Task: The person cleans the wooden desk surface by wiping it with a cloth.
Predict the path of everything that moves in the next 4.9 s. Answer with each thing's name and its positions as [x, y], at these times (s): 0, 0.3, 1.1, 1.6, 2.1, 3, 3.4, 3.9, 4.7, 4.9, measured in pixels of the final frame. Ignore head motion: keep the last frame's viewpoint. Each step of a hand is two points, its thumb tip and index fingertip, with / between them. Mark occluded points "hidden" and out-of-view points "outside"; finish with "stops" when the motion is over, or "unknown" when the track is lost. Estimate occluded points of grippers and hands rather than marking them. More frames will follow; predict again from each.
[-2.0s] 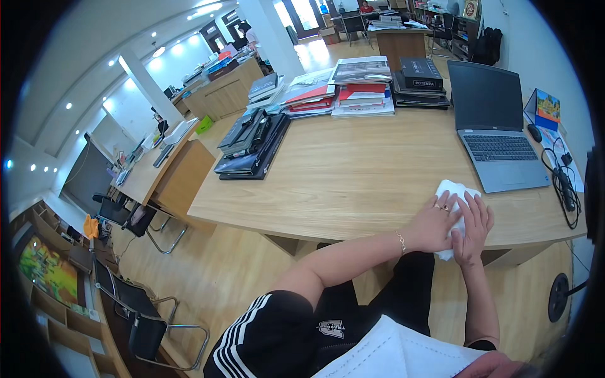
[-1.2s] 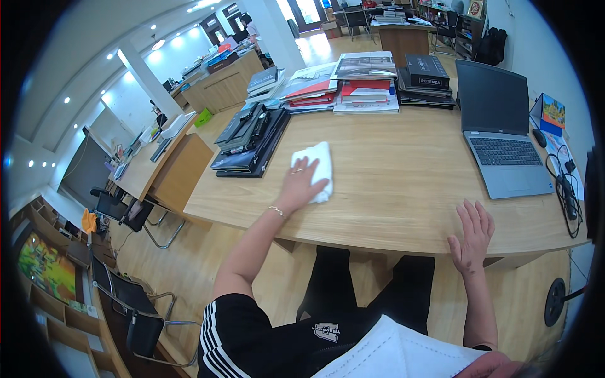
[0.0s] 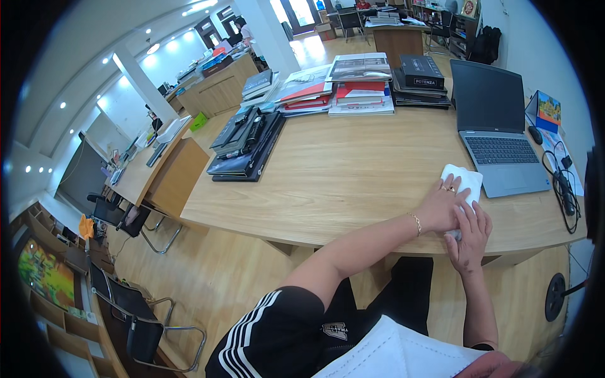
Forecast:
white folded cloth: [459, 196] [455, 183] [310, 156] [298, 172] [367, 203] [426, 199] [436, 187] [443, 90] [496, 45] [529, 65]
left hand: [464, 216]/[466, 189] [463, 201]/[462, 173] [325, 159]/[309, 145] [314, 177]/[299, 161] [383, 215]/[370, 187] [379, 289]/[391, 279] [326, 336]/[348, 340] [367, 247]/[354, 251] [327, 213]/[337, 219] [524, 210]/[541, 164]
right hand: [447, 233]/[459, 207] [449, 237]/[462, 210] [445, 232]/[455, 211] [451, 220]/[457, 204] [425, 228]/[432, 209] [399, 212]/[410, 191] [411, 202]/[421, 180] [417, 107]/[424, 80] [470, 54]/[477, 28] [503, 73]/[513, 49]

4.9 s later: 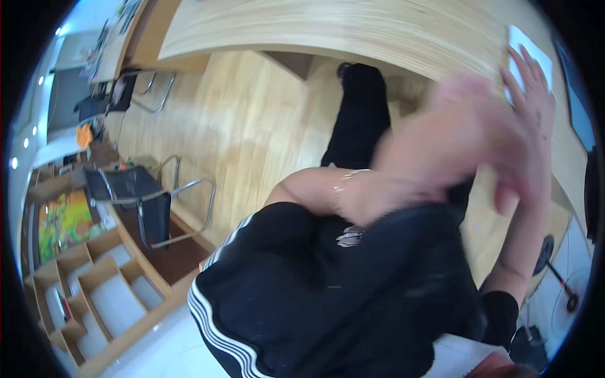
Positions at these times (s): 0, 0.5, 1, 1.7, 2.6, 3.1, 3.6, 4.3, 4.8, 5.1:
white folded cloth: [529, 64] [543, 80] [544, 77] hidden [538, 79] [532, 86] [526, 94] [514, 97] [542, 87] [528, 83]
left hand: [525, 212]/[542, 165] [513, 342]/[552, 326] unknown
right hand: [503, 72]/[513, 48] [521, 83]/[532, 62] [520, 80]/[531, 58] unknown

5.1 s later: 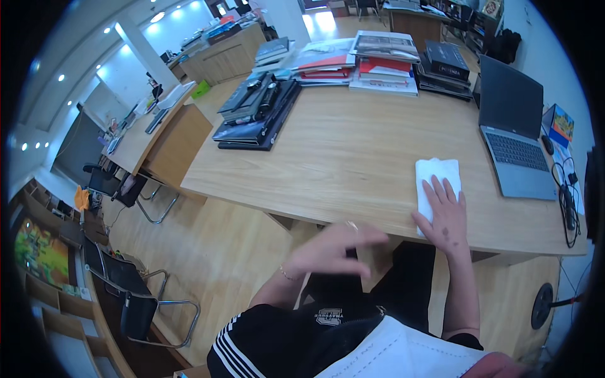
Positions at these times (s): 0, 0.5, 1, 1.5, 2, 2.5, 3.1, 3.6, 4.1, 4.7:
white folded cloth: [438, 194] [459, 188] [398, 194] [477, 194] [392, 195] [463, 208] [463, 188] [373, 194] [456, 151] [348, 176]
left hand: [369, 275]/[385, 238] [328, 182]/[312, 163] [326, 182]/[309, 164] [328, 183]/[311, 166] [326, 182]/[309, 165] [322, 183]/[308, 167] [322, 182]/[306, 166] [324, 182]/[307, 166] [328, 182]/[311, 166] [327, 179]/[313, 161]
right hand: [418, 215]/[426, 183] [441, 201]/[459, 177] [381, 215]/[388, 186] [458, 201]/[471, 183] [377, 215]/[381, 187] [453, 226]/[458, 202] [446, 193]/[456, 172] [361, 214]/[361, 184] [437, 155]/[446, 138] [345, 173]/[340, 156]

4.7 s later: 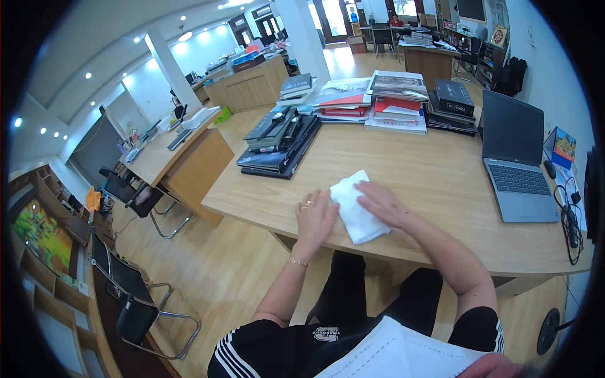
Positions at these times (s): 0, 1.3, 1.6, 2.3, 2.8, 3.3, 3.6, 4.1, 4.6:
white folded cloth: [360, 207] [305, 203] [339, 200] [362, 214] [264, 208] [234, 192] [233, 190] [312, 207] [333, 157]
left hand: [340, 208]/[329, 191] [331, 211]/[315, 196] [362, 211]/[349, 187] [378, 230]/[376, 203] [283, 208]/[270, 193] [248, 190]/[237, 180] [247, 187]/[235, 179] [332, 218]/[318, 195] [355, 162]/[341, 146]
right hand: [358, 203]/[353, 188] [434, 187]/[438, 176] [431, 190]/[436, 178] [430, 195]/[435, 179] [431, 194]/[435, 179] [438, 195]/[441, 179] [440, 194]/[441, 178] [439, 194]/[440, 178] [432, 194]/[437, 176]

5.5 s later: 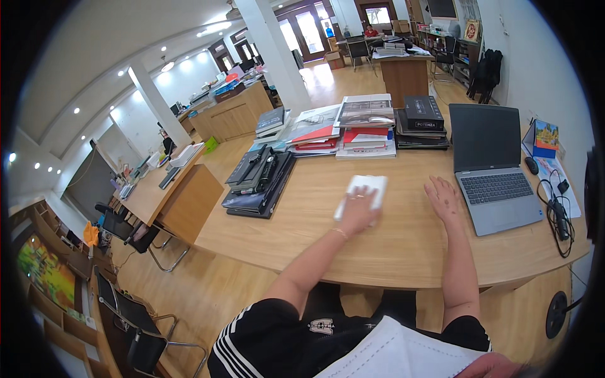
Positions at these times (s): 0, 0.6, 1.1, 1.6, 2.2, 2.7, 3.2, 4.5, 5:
white folded cloth: [361, 198] [354, 208] [429, 236] [294, 237] [282, 245] [222, 237] [307, 240] [478, 258] [475, 246]
left hand: [379, 211]/[373, 189] [374, 221]/[365, 198] [442, 259]/[446, 230] [315, 246]/[303, 225] [304, 258]/[295, 236] [238, 230]/[223, 225] [331, 244]/[314, 227] [295, 243]/[286, 230] [297, 244]/[287, 231]

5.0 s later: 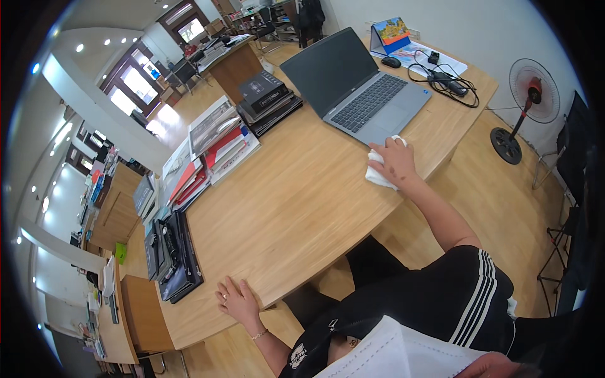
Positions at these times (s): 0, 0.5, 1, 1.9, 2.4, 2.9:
white folded cloth: [387, 163] [357, 145] [352, 134] [351, 124] [278, 230] [297, 137]
right hand: [372, 164]/[372, 148] [345, 152]/[341, 144] [342, 135]/[337, 128] [339, 126]/[337, 118] [276, 247]/[265, 233] [284, 147]/[285, 133]

